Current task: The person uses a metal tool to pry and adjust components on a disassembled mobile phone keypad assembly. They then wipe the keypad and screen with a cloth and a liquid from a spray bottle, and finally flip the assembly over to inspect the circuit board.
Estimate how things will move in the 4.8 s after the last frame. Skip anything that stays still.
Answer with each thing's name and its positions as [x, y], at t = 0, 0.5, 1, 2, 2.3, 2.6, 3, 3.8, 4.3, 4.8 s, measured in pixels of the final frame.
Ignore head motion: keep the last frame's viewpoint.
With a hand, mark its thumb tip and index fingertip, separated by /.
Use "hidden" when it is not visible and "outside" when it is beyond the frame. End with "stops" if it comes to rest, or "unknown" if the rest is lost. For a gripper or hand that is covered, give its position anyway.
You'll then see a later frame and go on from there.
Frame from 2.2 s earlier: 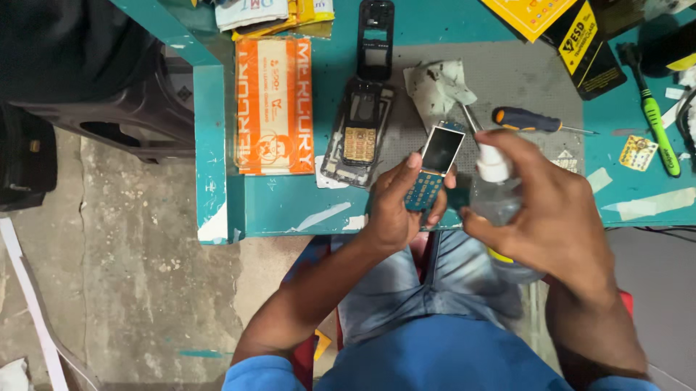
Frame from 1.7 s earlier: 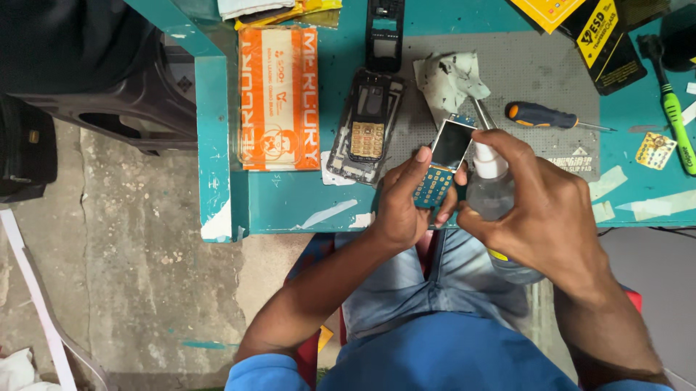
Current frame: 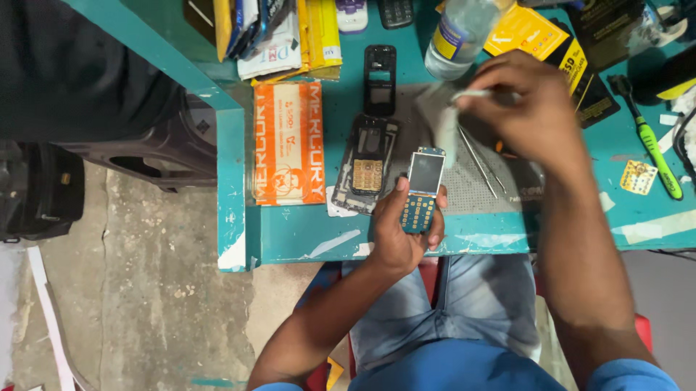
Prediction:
phone circuit board with screen and keypad: [422, 192] [426, 190] [427, 191] [423, 199] [422, 198] [428, 203] [435, 202] [428, 201] [419, 208] [422, 192]
stained white cleaning cloth: [443, 114] hidden hidden outside [634, 18] [530, 142] [490, 167] [444, 173] [449, 176] [451, 179]
left hand: [396, 178]/[435, 194] [400, 177]/[439, 195] [399, 178]/[439, 197] [400, 186]/[436, 202] [397, 185]/[435, 198] [403, 190]/[442, 206] [411, 194]/[445, 204] [409, 191]/[433, 196] [408, 191]/[429, 188] [402, 189]/[433, 187]
right hand: [466, 102]/[476, 83] outside outside outside outside/[694, 11] [585, 138]/[565, 121] [529, 165]/[523, 155] [433, 211]/[434, 189] [427, 209]/[427, 184] [421, 228]/[418, 201]

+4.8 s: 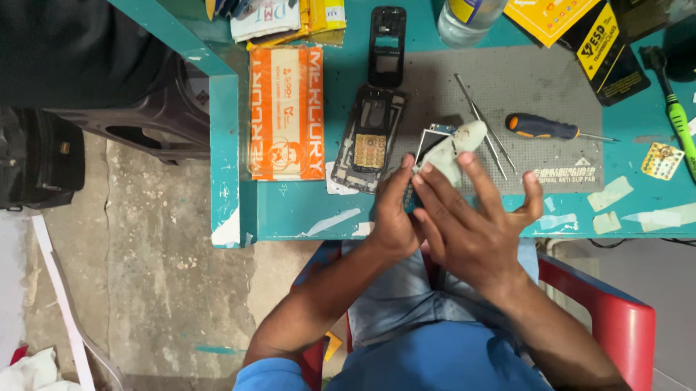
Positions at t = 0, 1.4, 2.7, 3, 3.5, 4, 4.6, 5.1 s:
phone circuit board with screen and keypad: [422, 165] [426, 172] [424, 176] [417, 175] [429, 189] stops
stained white cleaning cloth: [452, 150] [455, 135] [446, 147] [448, 140] [452, 160] [454, 186] [441, 184] [443, 188]
left hand: [402, 161]/[434, 160] [404, 158]/[432, 170] [399, 159]/[429, 168] [395, 158]/[423, 169] [407, 171]/[429, 194] [406, 172]/[440, 193] stops
right hand: [419, 201]/[417, 173] [441, 179]/[439, 149] [438, 192]/[436, 163] [434, 187]/[432, 156] [456, 182]/[453, 170] [461, 183]/[465, 166] [448, 183]/[450, 166] [450, 181]/[451, 165]

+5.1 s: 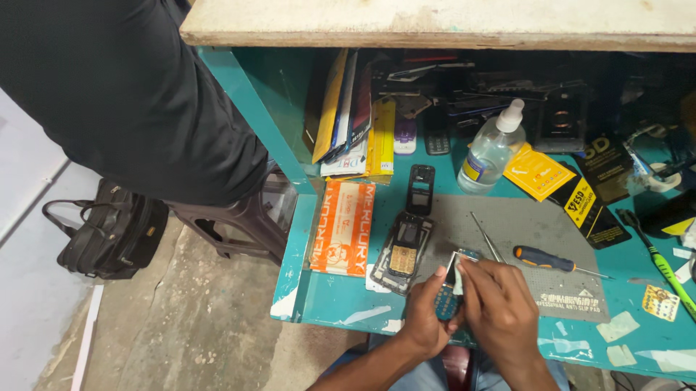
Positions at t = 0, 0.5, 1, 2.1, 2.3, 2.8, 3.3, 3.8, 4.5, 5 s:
stained white cleaning cloth: [459, 276] [462, 277] [453, 271] [468, 275] [470, 276] [466, 281] [446, 274] [442, 280] stops
right hand: [464, 273]/[464, 258] [467, 273]/[468, 258] [460, 275]/[454, 255] [477, 280]/[471, 261] [477, 282]/[471, 263] [469, 291]/[463, 271] [456, 295]/[448, 276] [453, 300]/[444, 280] [453, 300]/[443, 281] [459, 304]/[446, 281]

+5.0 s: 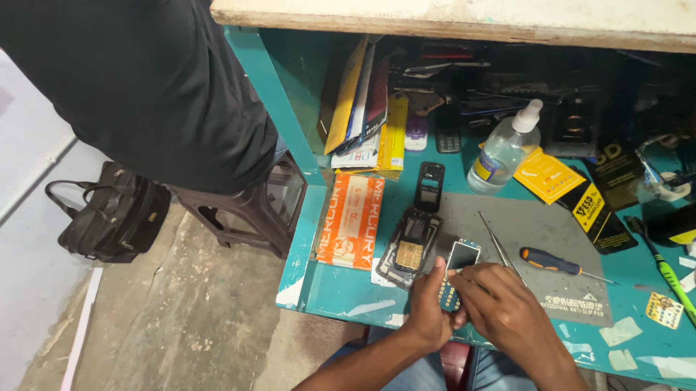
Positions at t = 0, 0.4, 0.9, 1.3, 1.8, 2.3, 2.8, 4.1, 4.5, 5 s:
stained white cleaning cloth: [450, 274] [473, 259] [460, 264] [461, 260] [454, 251] [458, 254] [453, 253] [472, 266] [464, 277] [474, 267]
right hand: [465, 300]/[454, 276] [469, 290]/[458, 269] [471, 262]/[468, 251] [472, 259]/[466, 245] [463, 254]/[457, 242] [468, 257]/[461, 237] [473, 262]/[457, 238] [488, 272]/[479, 248] [481, 285]/[471, 260] [488, 277]/[482, 250]

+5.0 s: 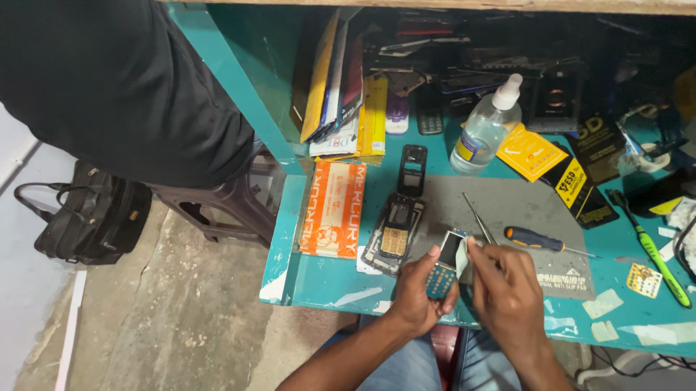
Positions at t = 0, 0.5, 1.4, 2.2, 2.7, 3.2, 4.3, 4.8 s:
stained white cleaning cloth: [462, 260] [450, 271] [449, 260] [445, 251] [462, 256] [458, 258] [451, 271] [548, 189]
left hand: [430, 248]/[449, 274] [430, 250]/[465, 255] [430, 251]/[455, 262] [432, 253]/[456, 275] [431, 250]/[452, 275] [429, 251]/[451, 275] [430, 249]/[451, 275] [435, 250]/[474, 253]
right hand: [477, 269]/[469, 242] [461, 286]/[453, 262] [460, 266]/[451, 245] [457, 263]/[448, 239] [471, 266]/[464, 243] [471, 278]/[458, 250] [470, 272]/[461, 257] [581, 174]/[565, 160]

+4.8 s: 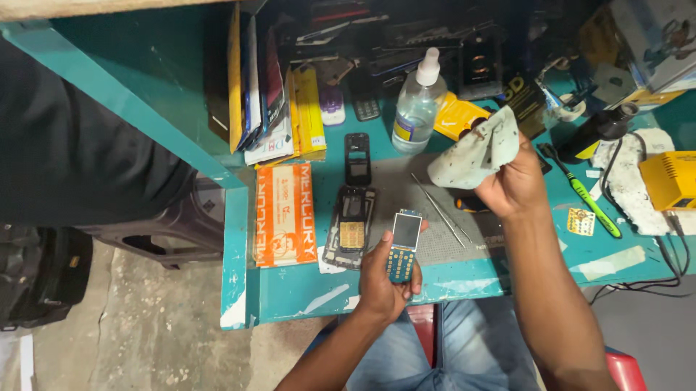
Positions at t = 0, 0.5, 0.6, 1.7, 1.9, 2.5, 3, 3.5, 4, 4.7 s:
phone circuit board with screen and keypad: [403, 248] [401, 247] [401, 247] [398, 249] [398, 246] [400, 243] [400, 242] [398, 252] [394, 261] [392, 264]
stained white cleaning cloth: [477, 152] [463, 56] [455, 51] [450, 78] [456, 62] [483, 192] [427, 229] [394, 227] [390, 237] [390, 240]
left hand: [384, 233]/[423, 227] [379, 231]/[420, 227] [379, 231]/[419, 227] [378, 234]/[417, 231] [379, 232]/[416, 228] [380, 228]/[420, 223] [381, 230]/[411, 239] [380, 236]/[406, 252] stops
right hand: [504, 132]/[488, 120] [475, 47]/[462, 23] [465, 36]/[451, 14] [426, 50]/[422, 46] [461, 22]/[451, 19] [508, 175]/[498, 161] [428, 215]/[427, 207] [406, 231]/[398, 218] [399, 242]/[386, 228] [403, 240]/[385, 224]

